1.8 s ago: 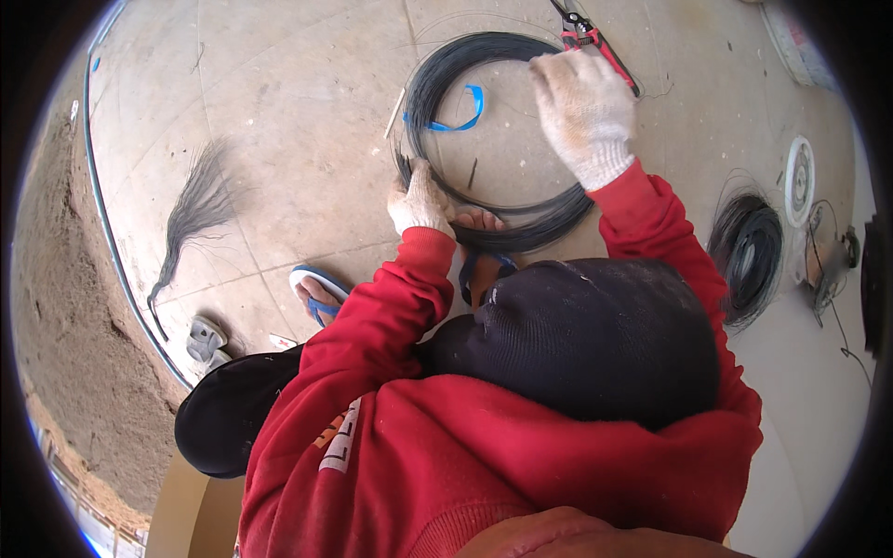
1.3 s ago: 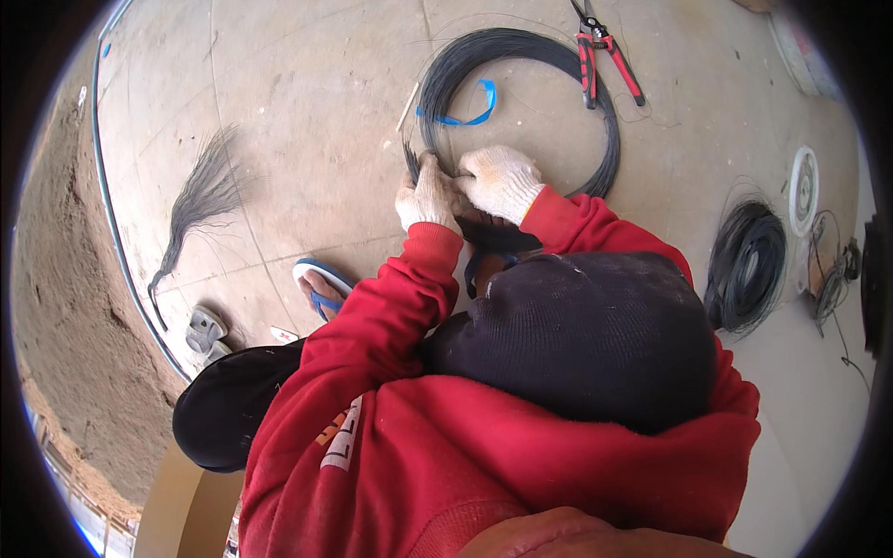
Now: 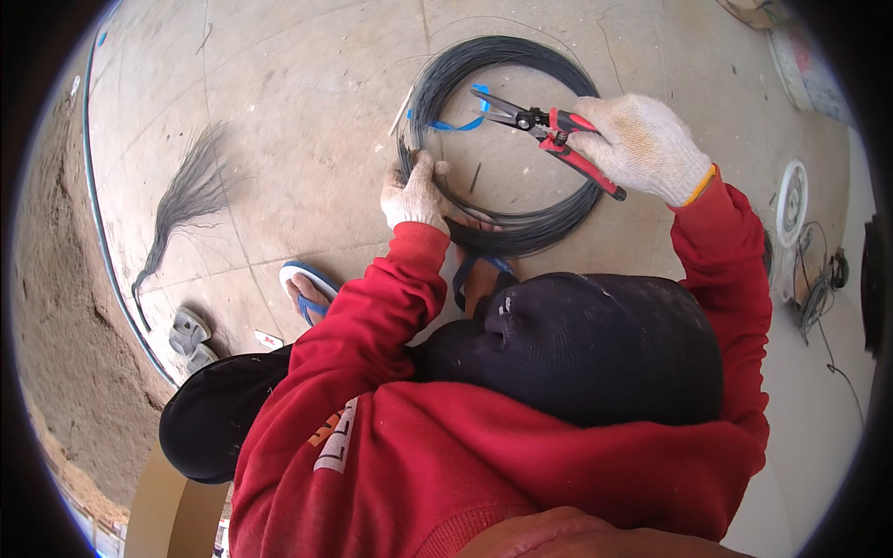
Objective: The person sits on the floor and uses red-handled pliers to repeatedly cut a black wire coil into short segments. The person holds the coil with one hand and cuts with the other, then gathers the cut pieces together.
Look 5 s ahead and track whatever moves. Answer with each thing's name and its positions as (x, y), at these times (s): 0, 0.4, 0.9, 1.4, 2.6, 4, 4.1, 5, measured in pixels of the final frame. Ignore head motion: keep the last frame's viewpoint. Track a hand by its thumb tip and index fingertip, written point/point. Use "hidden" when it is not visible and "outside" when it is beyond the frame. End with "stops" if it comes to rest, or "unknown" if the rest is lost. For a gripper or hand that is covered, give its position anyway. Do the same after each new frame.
red-handled pliers: (547, 128) (466, 139) (459, 147) (466, 148) (589, 75) (512, 150) (494, 143) (468, 158)
black wire coil: (583, 199) (601, 121) (606, 124) (606, 123) (609, 157) (597, 102) (596, 101) (604, 121)
left hand: (424, 154)/(417, 151) (428, 155)/(420, 149) (434, 160)/(434, 160) (433, 162)/(442, 168) (424, 155)/(424, 165) (427, 157)/(430, 162) (424, 157)/(427, 161) (432, 172)/(439, 180)
right hand: (581, 129)/(586, 113) (498, 149)/(507, 138) (494, 161)/(497, 149) (491, 165)/(502, 153) (451, 191)/(464, 186) (546, 164)/(563, 154) (526, 157)/(541, 148) (490, 171)/(498, 160)

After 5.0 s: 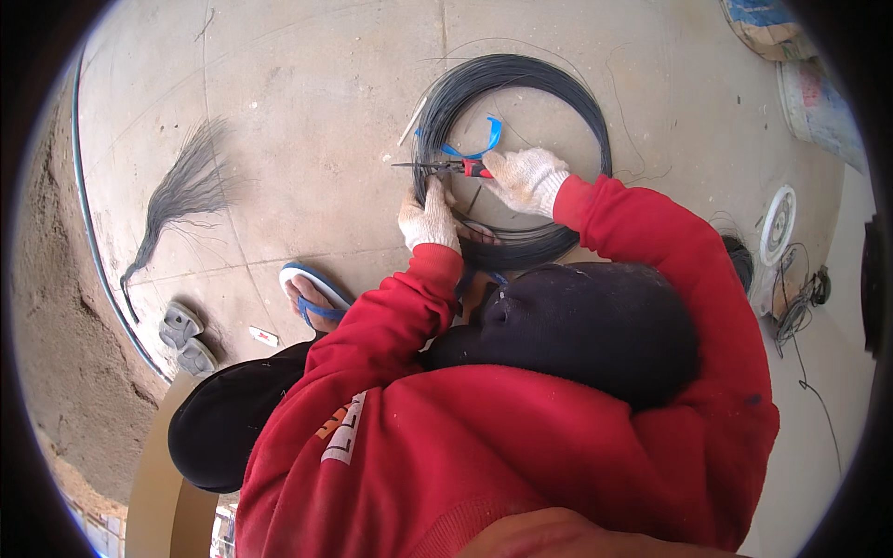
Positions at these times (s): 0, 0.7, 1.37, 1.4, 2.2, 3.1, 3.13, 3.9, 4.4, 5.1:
red-handled pliers: (466, 167) (569, 59) (591, 60) (591, 60) (591, 60) (591, 60) (591, 60) (592, 50) (491, 169) (440, 167)
black wire coil: (603, 142) (599, 165) (598, 170) (596, 170) (595, 165) (595, 162) (596, 162) (597, 159) (592, 124) (592, 126)
left hand: (431, 181)/(437, 188) (427, 180)/(427, 184) (418, 182)/(421, 192) (416, 182)/(420, 192) (410, 175)/(414, 182) (406, 176)/(413, 176) (407, 175)/(414, 174) (410, 175)/(418, 174) (415, 173)/(421, 176) (420, 174)/(418, 178)
right hand: (488, 183)/(496, 171) (581, 76)/(591, 61) (450, 200)/(460, 187) (449, 199)/(459, 186) (439, 206)/(447, 185) (444, 209)/(448, 188) (446, 207)/(449, 185) (609, 72)/(612, 54) (526, 173)/(524, 166) (469, 175)/(468, 164)

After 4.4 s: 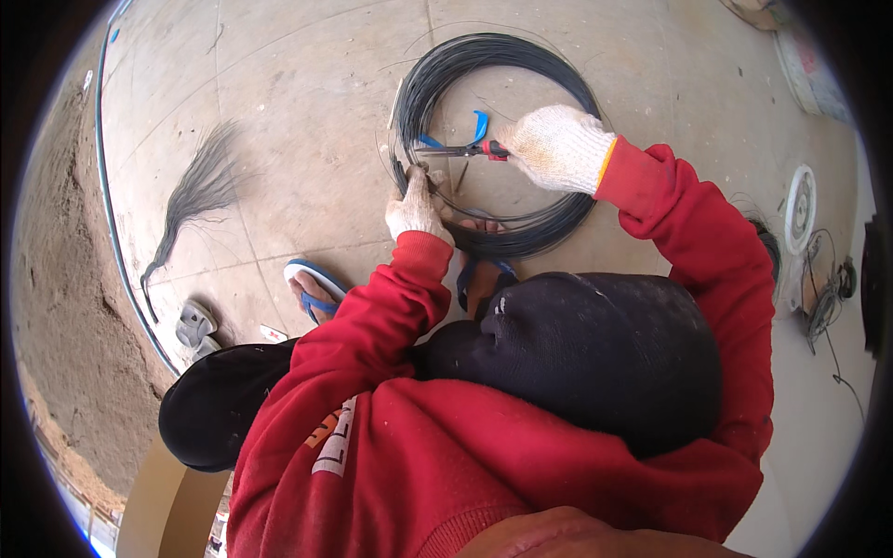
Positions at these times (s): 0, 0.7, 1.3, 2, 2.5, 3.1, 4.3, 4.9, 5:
red-handled pliers: (483, 149) (434, 153) (453, 156) outside (620, 30) stops
black wire coil: (589, 103) (589, 107) (580, 92) (591, 152) (557, 141) (462, 127) (401, 182) (464, 214) (466, 230)
left hand: (415, 166)/(422, 170) (421, 167)/(420, 172) (426, 177)/(431, 178) (426, 167)/(434, 171) (302, 130)/(315, 142) (322, 90)/(339, 105) (135, 127)/(144, 130) (150, 139)/(163, 155) (156, 164)/(170, 181)
right hand: (522, 155)/(521, 149) (467, 162)/(467, 153) (477, 174)/(485, 156) (589, 38)/outside (609, 4)/(608, 16) (560, 138)/(540, 83) (507, 204)/(523, 153) (544, 232)/(577, 197) (544, 243)/(577, 214)

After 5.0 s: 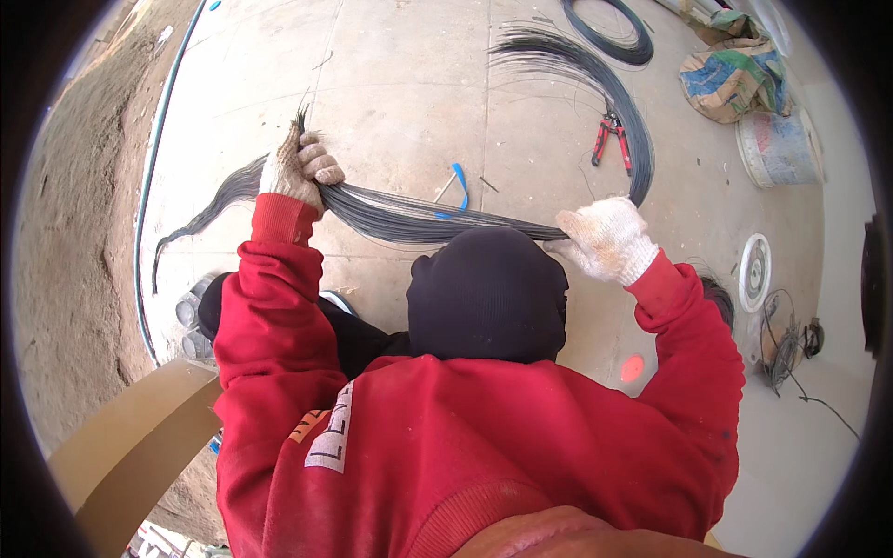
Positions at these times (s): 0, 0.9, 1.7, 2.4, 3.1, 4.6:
black wire coil: (513, 227) (524, 234) (519, 202) (484, 224) (561, 261) (250, 296)
left hand: (289, 121)/(301, 138) (350, 133)/(354, 159) (406, 102)/(421, 107) (343, 145)/(355, 161) (393, 138)/(392, 167) (96, 259)/(107, 265)
right hand: (554, 247)/(574, 233) (557, 253)/(570, 241) (565, 231)/(556, 216) (572, 268)/(579, 251) (587, 309)/(602, 315) (325, 268)/(315, 238)

